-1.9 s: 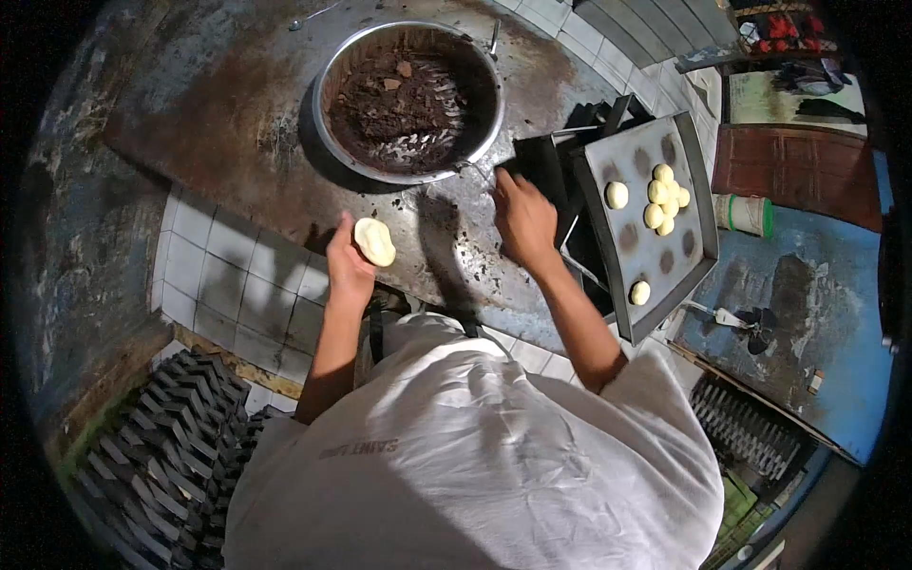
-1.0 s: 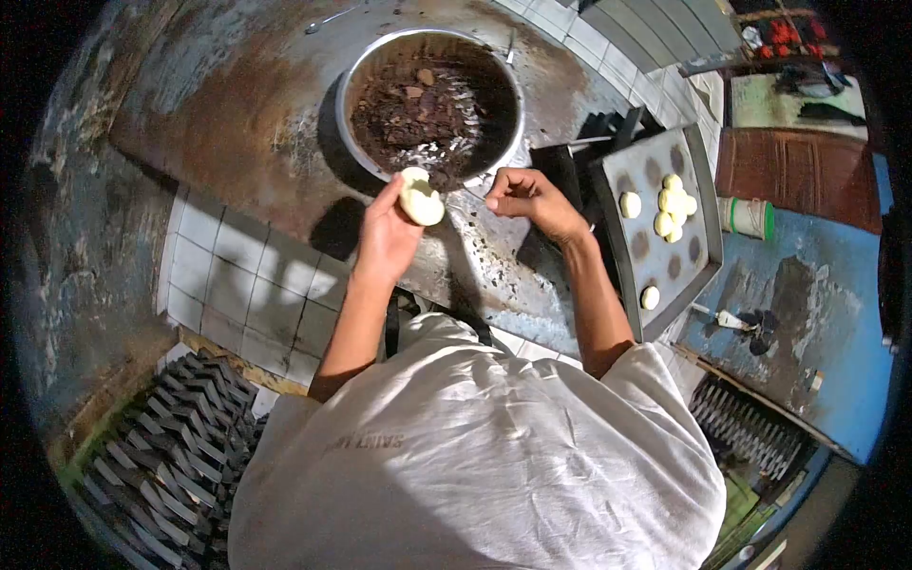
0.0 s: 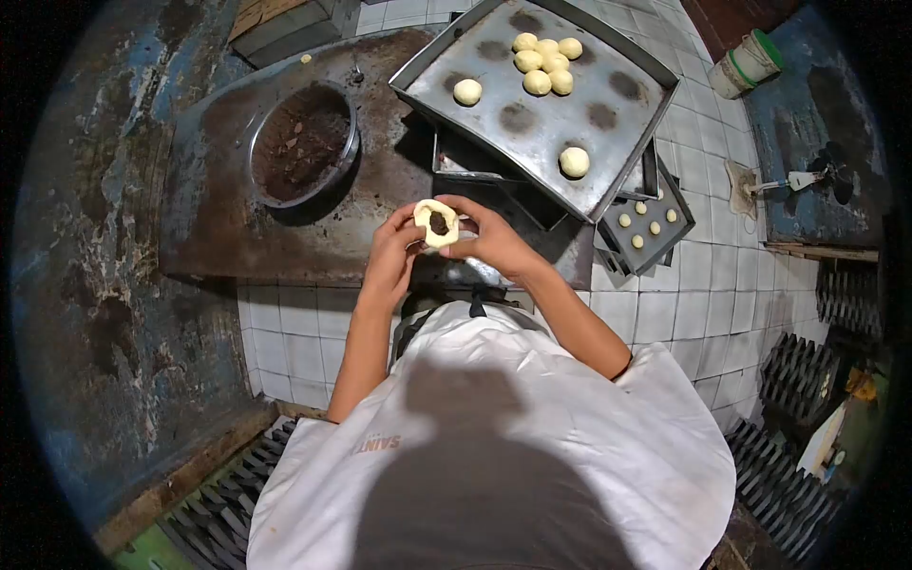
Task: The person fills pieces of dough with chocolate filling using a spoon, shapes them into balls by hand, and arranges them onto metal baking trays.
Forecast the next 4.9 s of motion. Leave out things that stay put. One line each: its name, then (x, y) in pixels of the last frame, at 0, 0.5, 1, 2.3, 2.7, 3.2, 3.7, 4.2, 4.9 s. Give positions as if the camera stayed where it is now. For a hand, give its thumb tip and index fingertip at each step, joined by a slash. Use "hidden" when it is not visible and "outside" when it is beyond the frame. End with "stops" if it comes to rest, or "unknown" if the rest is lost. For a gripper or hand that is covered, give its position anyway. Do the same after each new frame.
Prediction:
pale dough ball: (436, 222) (385, 215) (316, 236) (285, 236) (321, 235) (420, 229) (515, 115) (523, 119) (523, 119)
pale dough ball: (537, 83) (537, 83) (537, 83) (537, 83) (537, 83) (537, 83) (537, 83) (535, 74) (481, 156)
left hand: (418, 218)/(428, 206) (370, 214)/(353, 192) (269, 228)/(284, 187) (243, 234)/(253, 224) (291, 226)/(309, 221) (381, 227)/(415, 205) (333, 261)/(337, 250) (327, 295)/(328, 287) (475, 151)/(474, 148)
right hand: (442, 244)/(435, 203) (399, 222)/(398, 207) (307, 236)/(313, 217) (273, 242)/(274, 219) (312, 252)/(298, 234) (394, 226)/(391, 221) (512, 136)/(511, 111) (507, 88)/(507, 62) (499, 125)/(486, 146)

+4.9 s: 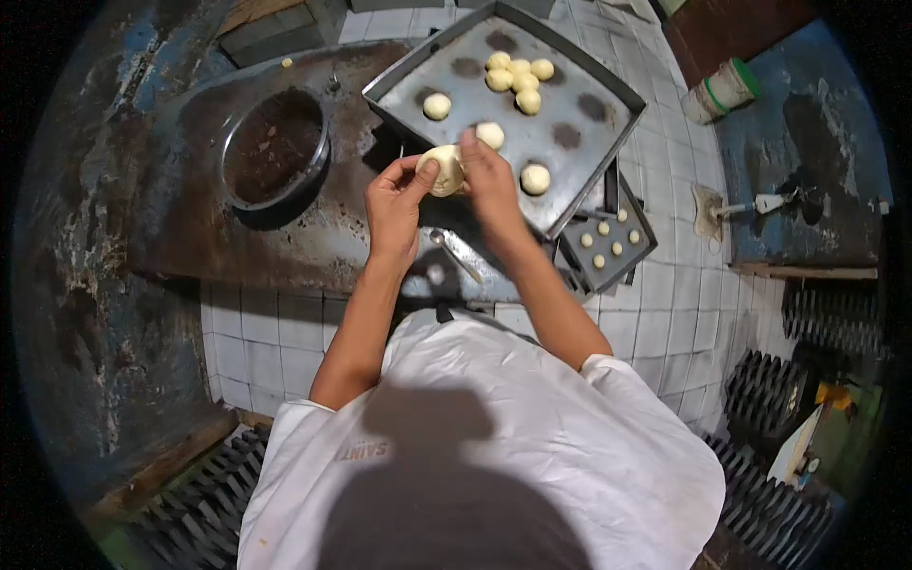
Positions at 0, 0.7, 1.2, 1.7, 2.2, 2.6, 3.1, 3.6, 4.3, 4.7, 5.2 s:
metal spoon: (456, 255) (417, 233) (286, 165) (269, 181) (347, 227) (388, 245) (465, 257) stops
pale dough ball: (443, 170) (299, 265) (243, 263) (239, 247) (313, 214) (373, 228) (379, 242) (372, 247) (294, 243) (256, 260) (253, 245)
left hand: (435, 163)/(436, 161) (275, 242)/(282, 243) (218, 255)/(226, 251) (213, 243)/(220, 238) (277, 199)/(290, 192) (337, 213)/(354, 206) (334, 236)/(365, 221) (326, 227)/(359, 215) (279, 249)/(277, 230) (220, 273)/(230, 243) (217, 242)/(231, 229)
right hand: (461, 139)/(447, 159) (431, 247)/(435, 232) (293, 158)/(296, 158) (276, 181)/(281, 179) (352, 237)/(359, 235) (401, 253)/(407, 259) (470, 269)/(469, 271) (371, 229)/(361, 223) (276, 262)/(276, 246) (235, 259)/(246, 249) (245, 258)/(237, 244)

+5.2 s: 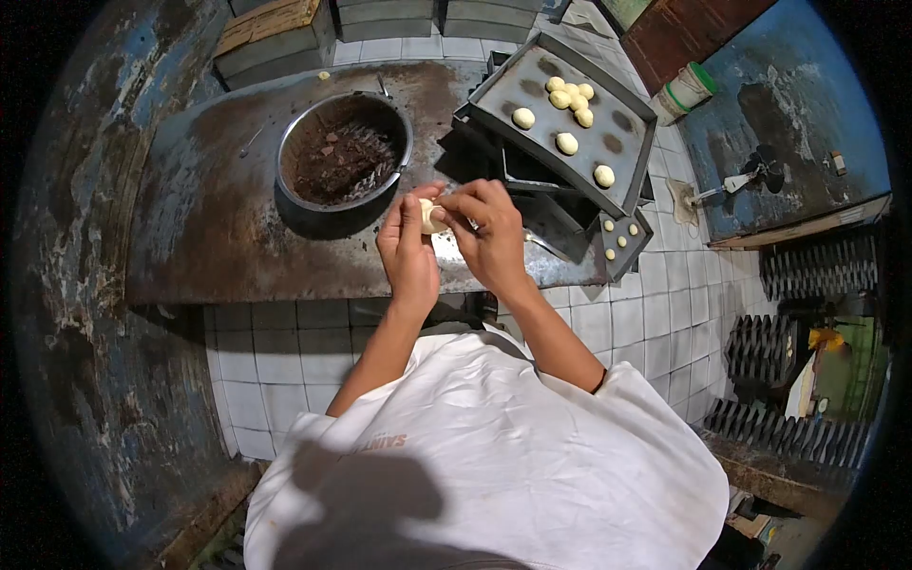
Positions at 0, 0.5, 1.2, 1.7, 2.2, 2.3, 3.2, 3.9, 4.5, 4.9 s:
metal spoon: (546, 247) (546, 247) (546, 247) (546, 247) (546, 247) (546, 247) (546, 247) (546, 247) (533, 238) (442, 169)
pale dough ball: (432, 215) (427, 218) (475, 216) (574, 208) (613, 140) (614, 140) (611, 128) (613, 142) stops
pale dough ball: (584, 117) (584, 117) (584, 117) (584, 117) (584, 117) (584, 117) (584, 117) (562, 159) (467, 244) (371, 266)
left hand: (414, 201)/(432, 189) (404, 206)/(423, 196) (467, 189)/(478, 196) (584, 184)/(586, 179) (475, 212)/(475, 206) (465, 218)/(466, 213) (487, 197)/(488, 194) (606, 148)/(593, 141) (451, 207)/(467, 206) (338, 235)/(349, 236)
right hand: (450, 220)/(446, 203) (439, 228)/(432, 205) (489, 218)/(488, 202) (572, 205)/(555, 197) (619, 135)/(627, 133) (616, 109)/(625, 105) (608, 116)/(619, 104) (613, 138)/(605, 144) (540, 245)/(543, 231) (449, 169)/(441, 162)

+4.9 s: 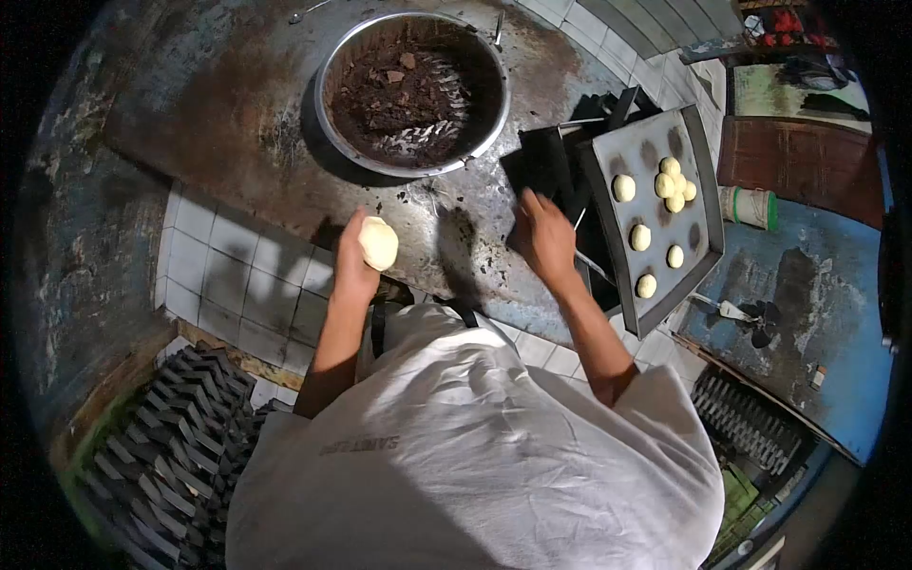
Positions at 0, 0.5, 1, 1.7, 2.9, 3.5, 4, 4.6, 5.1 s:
metal spoon: (519, 208) (428, 127) (432, 193) (541, 285) stops
pale dough ball: (378, 242) (328, 222) (417, 189) (545, 295) (537, 296) (504, 298) (511, 298) (599, 314) (704, 241)
left hand: (359, 211)/(371, 216) (294, 202)/(306, 200) (385, 163)/(409, 161) (562, 283)/(581, 293) (563, 333)/(582, 319) (518, 348)/(546, 318) (533, 326)/(547, 322) (640, 314)/(636, 325) (549, 275)/(546, 260)
right hand: (526, 215)/(523, 200) (440, 132)/(444, 131) (442, 207)/(450, 209) (585, 297)/(568, 280) (563, 351)/(572, 335) (534, 351)/(545, 334) (539, 342)/(544, 332) (630, 333)/(644, 299) (707, 255)/(721, 248)

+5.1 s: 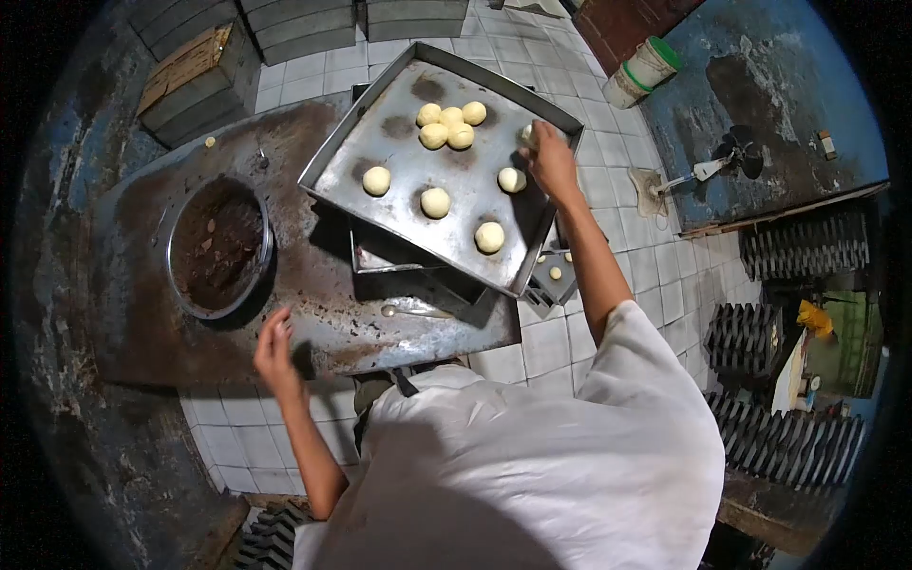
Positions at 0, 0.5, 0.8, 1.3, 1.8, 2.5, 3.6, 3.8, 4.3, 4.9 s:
metal spoon: (413, 313) (413, 313) (413, 313) (413, 313) (413, 313) (302, 282) (228, 295) (286, 301) (406, 317) hidden
pale dough ball: (475, 113) (475, 113) (475, 113) (484, 150) (379, 280) (234, 352) (223, 319) (261, 307) (332, 325) (317, 341)
left hand: (277, 323)/(286, 310) (250, 391)/(251, 380) (246, 395)/(248, 383) (368, 246)/(375, 236) (359, 268)/(377, 263) (213, 339)/(223, 335) (198, 324)/(209, 307) (236, 313)/(245, 295) (285, 326)/(304, 316) (303, 358)/(301, 328)
right hand: (526, 147)/(535, 124) (501, 124)/(506, 106) (492, 117)/(488, 99) (506, 141)/(492, 140) (386, 252)/(390, 256) (303, 286)/(296, 277) (231, 306)/(239, 304) (292, 313)/(297, 308) (405, 320)/(408, 311) (335, 368)/(303, 334)

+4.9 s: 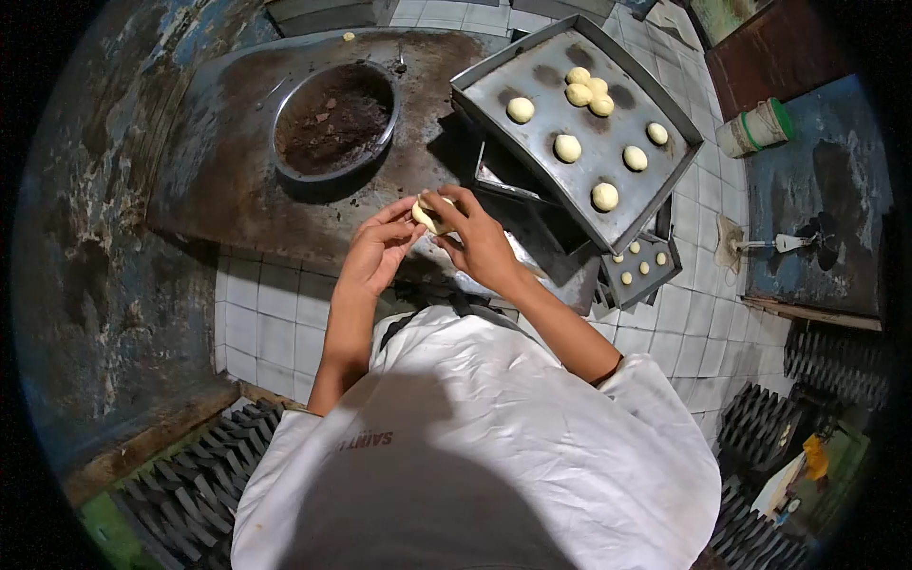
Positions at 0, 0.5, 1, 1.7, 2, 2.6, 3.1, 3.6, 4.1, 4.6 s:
pale dough ball: (429, 214) (349, 198) (320, 203) (303, 208) (311, 209) (426, 185) (593, 151) (627, 79) (631, 91) (631, 91)
pale dough ball: (601, 104) (601, 104) (601, 104) (601, 104) (601, 104) (601, 104) (601, 104) (601, 104) (600, 105) (597, 150)
left hand: (409, 224)/(415, 199) (330, 195)/(340, 179) (311, 185)/(328, 180) (295, 197)/(313, 188) (296, 195)/(314, 183) (420, 150)/(439, 161) (516, 148)/(528, 147) (345, 242)/(351, 237) (374, 212)/(378, 209) (580, 133)/(579, 134)
right hand: (439, 244)/(428, 194) (374, 223)/(357, 189) (312, 206)/(323, 188) (304, 221)/(299, 201) (305, 207)/(315, 192) (432, 177)/(445, 174) (591, 158)/(585, 144) (624, 71)/(626, 71) (602, 103)/(606, 91) (625, 136)/(606, 136)

